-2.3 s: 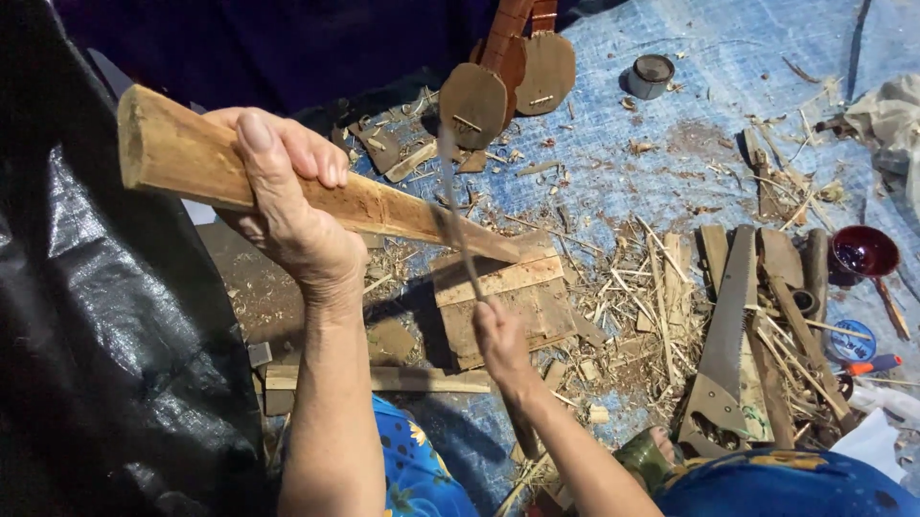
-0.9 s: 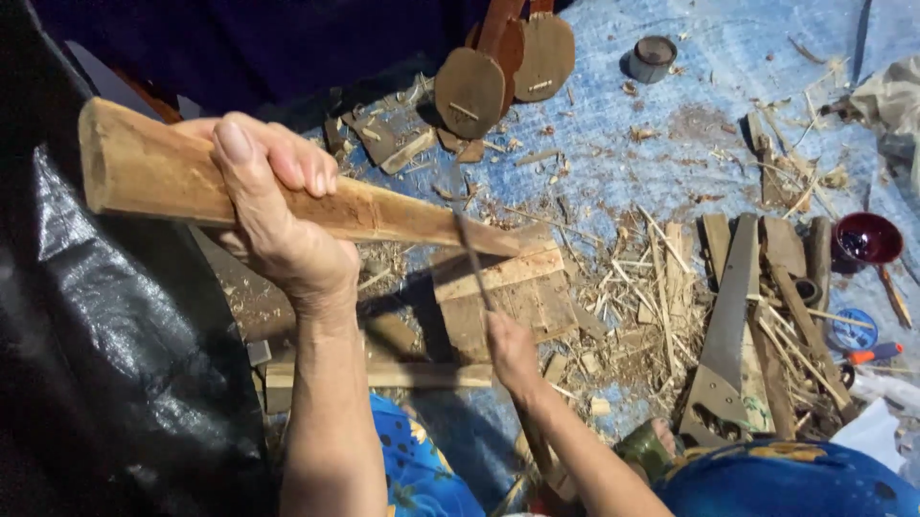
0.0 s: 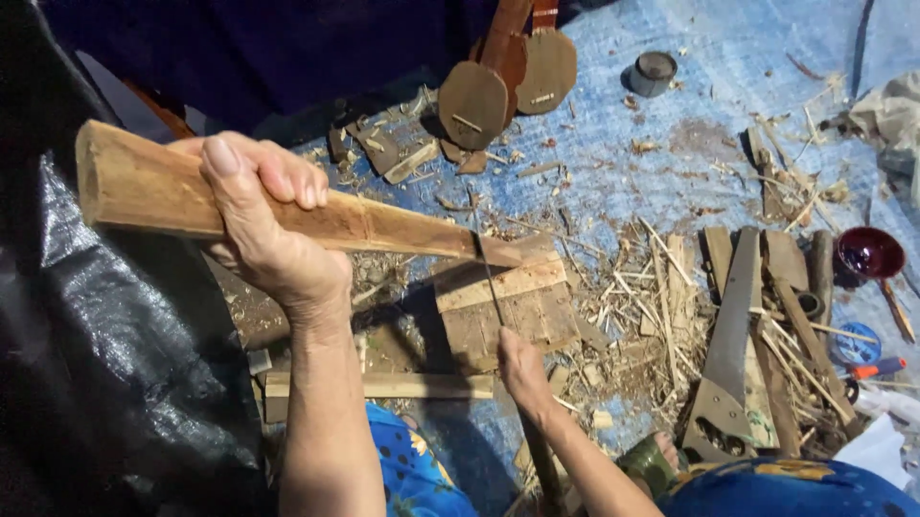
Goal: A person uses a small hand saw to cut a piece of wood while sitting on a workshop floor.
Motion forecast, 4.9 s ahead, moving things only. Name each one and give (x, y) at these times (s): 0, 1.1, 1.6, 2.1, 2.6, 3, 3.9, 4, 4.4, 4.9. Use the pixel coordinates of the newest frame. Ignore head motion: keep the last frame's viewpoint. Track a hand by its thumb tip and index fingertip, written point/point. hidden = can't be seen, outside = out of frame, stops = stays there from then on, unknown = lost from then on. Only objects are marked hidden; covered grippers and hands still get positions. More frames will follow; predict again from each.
long tapered wooden stick: (338, 221) (329, 224) (328, 231) (322, 230) (336, 237) (349, 223) (364, 143) (376, 144) (395, 121) (358, 141)
curved billhook knife with long handle: (505, 330) (469, 343) (478, 311) (482, 316) (480, 330) (495, 323) (483, 315) (483, 314) (492, 297) (485, 317)
left hand: (218, 150)/(248, 169) (196, 157)/(249, 189) (208, 169)/(258, 198) (202, 168)/(253, 201) (216, 174)/(255, 195) (245, 157)/(277, 174) (290, 37)/(323, 21) (313, 42)/(354, 74) (357, 27)/outside (274, 11)/(290, 28)
right hand: (507, 331)/(502, 365) (467, 343)/(473, 365) (477, 312)/(475, 333) (486, 323)/(483, 348) (482, 329)/(483, 356) (498, 330)/(498, 356) (487, 316)/(480, 351) (487, 317)/(483, 343) (495, 298)/(488, 332) (490, 319)/(483, 361)

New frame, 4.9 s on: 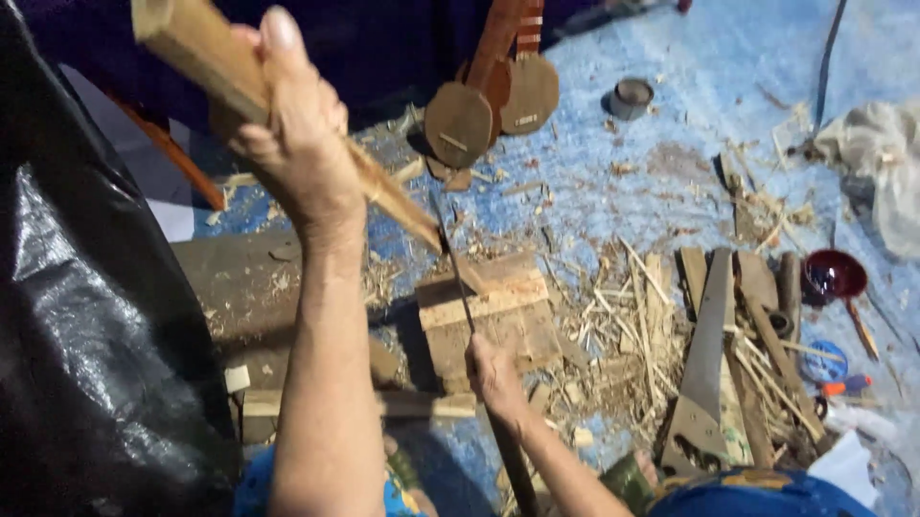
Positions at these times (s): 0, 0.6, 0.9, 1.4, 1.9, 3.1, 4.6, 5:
long tapered wooden stick: (352, 162) (351, 164) (347, 182) (336, 179) (364, 170) (391, 162) (343, 181) (336, 188)
curved billhook knife with long handle: (474, 335) (474, 337) (473, 346) (495, 346) (495, 331) (491, 311) (486, 340) (494, 347)
left hand: (278, 45)/(292, 59) (273, 60)/(311, 89) (264, 77)/(279, 93) (248, 70)/(265, 91) (292, 66)/(280, 58) (349, 80)/(322, 90) (252, 75)/(260, 80) (240, 77)/(262, 104)
right hand: (479, 337)/(472, 379) (479, 338)/(475, 372) (476, 347)/(473, 380) (482, 347)/(489, 359) (495, 337)/(496, 341) (485, 319)/(487, 305) (477, 347)/(483, 348) (488, 357)/(492, 344)

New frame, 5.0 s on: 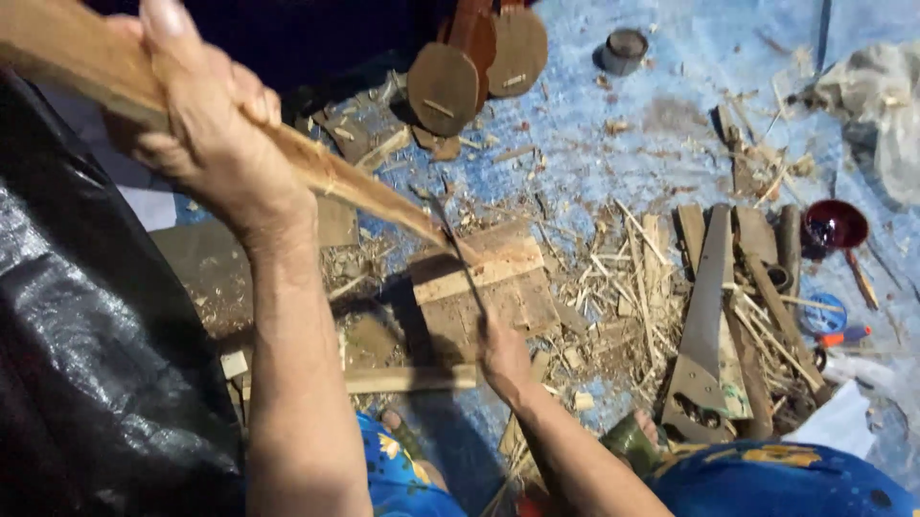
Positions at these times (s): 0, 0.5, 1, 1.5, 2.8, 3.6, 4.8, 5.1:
long tapered wooden stick: (295, 155) (268, 173) (272, 205) (334, 207) (365, 204) (409, 196) (325, 148) (335, 127)
curved billhook knife with long handle: (484, 316) (494, 319) (536, 289) (520, 274) (520, 274) (520, 274) (534, 313) (501, 306)
left hand: (162, 26)/(199, 60) (88, 66)/(176, 123) (58, 133)/(104, 133) (220, 103)/(230, 83) (309, 102)/(296, 83) (363, 112)/(369, 127) (165, 52)/(234, 66) (198, 3)/(251, 31)
right hand: (480, 326)/(483, 312) (489, 329)/(491, 331) (534, 301)/(541, 293) (495, 272)/(485, 262) (473, 262)/(472, 251) (474, 243)/(478, 248) (523, 319)/(535, 308) (477, 302)/(493, 301)

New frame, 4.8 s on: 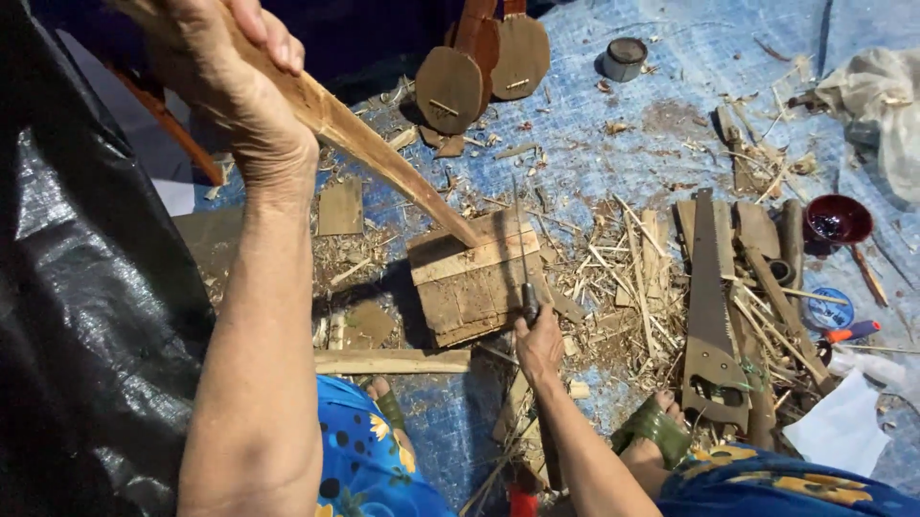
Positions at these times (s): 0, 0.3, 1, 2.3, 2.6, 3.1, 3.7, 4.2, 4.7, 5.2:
long tapered wooden stick: (323, 112) (333, 97) (347, 90) (302, 92) (306, 81) (307, 96) (296, 54) (329, 85) (338, 82) (323, 90)
curved billhook knife with long handle: (530, 304) (493, 288) (447, 266) (472, 317) (475, 308) (489, 318) (480, 287) (487, 289) (487, 300) (472, 304)
left hand: (187, 10)/(247, 39) outside/(263, 11) outside/(298, 18) (244, 141)/(288, 137) (238, 193)/(280, 183) (220, 215)/(263, 202) (209, 229)/(252, 213) (202, 20)/(270, 45) (209, 5)/(271, 36) (228, 37)/(279, 59)
right hand: (523, 317)/(535, 306) (475, 294)/(491, 294) (432, 275)/(445, 266) (465, 338)/(474, 327) (461, 324)/(469, 309) (468, 335)/(479, 325) (468, 306)/(480, 289) (475, 312)/(486, 302) (468, 319)/(479, 310) (461, 324)/(465, 310)

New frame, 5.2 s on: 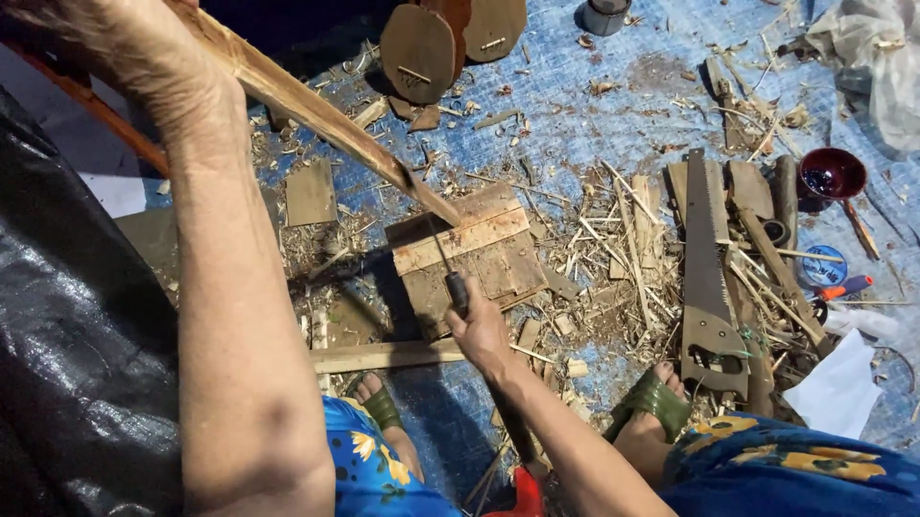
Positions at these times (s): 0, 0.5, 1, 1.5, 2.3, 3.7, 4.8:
long tapered wooden stick: (259, 75) (261, 67) (248, 100) (288, 93) (287, 90) (348, 162) (758, 226)
curved billhook knife with long handle: (457, 293) (454, 286) (434, 285) (439, 286) (461, 300) (527, 329) (527, 329)
left hand: (119, 14)/(200, 38) (195, 199)/(229, 186) outside/(178, 11) outside outside/(203, 15) outside (462, 134)/(407, 104)
right hand: (447, 313)/(450, 299) (446, 307)/(457, 295) (420, 309)/(435, 293) (440, 308)/(442, 296) (456, 320)/(459, 300) (529, 232)/(545, 182) (729, 232)/(670, 235)

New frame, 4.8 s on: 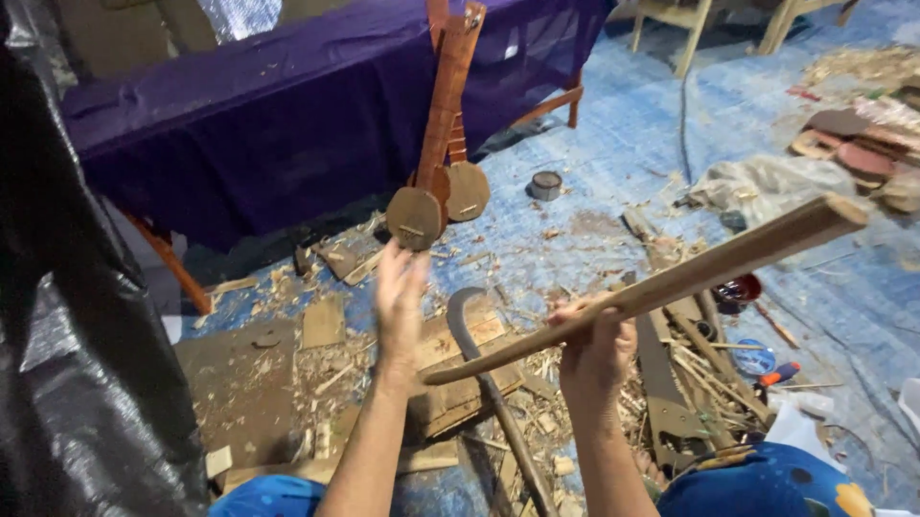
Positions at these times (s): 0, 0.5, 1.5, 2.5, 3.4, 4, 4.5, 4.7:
long tapered wooden stick: (640, 299) (426, 251) (337, 246) (328, 239) (331, 249) (329, 261) (316, 282) (362, 302)
curved billhook knife with long handle: (487, 386) (487, 386) (481, 383) (442, 396) (474, 398) (472, 395) (541, 375) (567, 362)
left hand: (429, 251)/(393, 239) (454, 217)/(460, 196) (251, 181)/(271, 171) (203, 150)/(226, 146) (209, 174)/(236, 176) (157, 220)/(230, 194) (29, 283)/(114, 229) (106, 287)/(175, 254)
right hand: (620, 304)/(587, 313) (505, 325)/(466, 303) (470, 374)/(472, 386) (433, 394)/(436, 403) (463, 393)/(466, 402) (463, 387)/(462, 400) (548, 351)/(531, 364) (593, 328)/(577, 336)

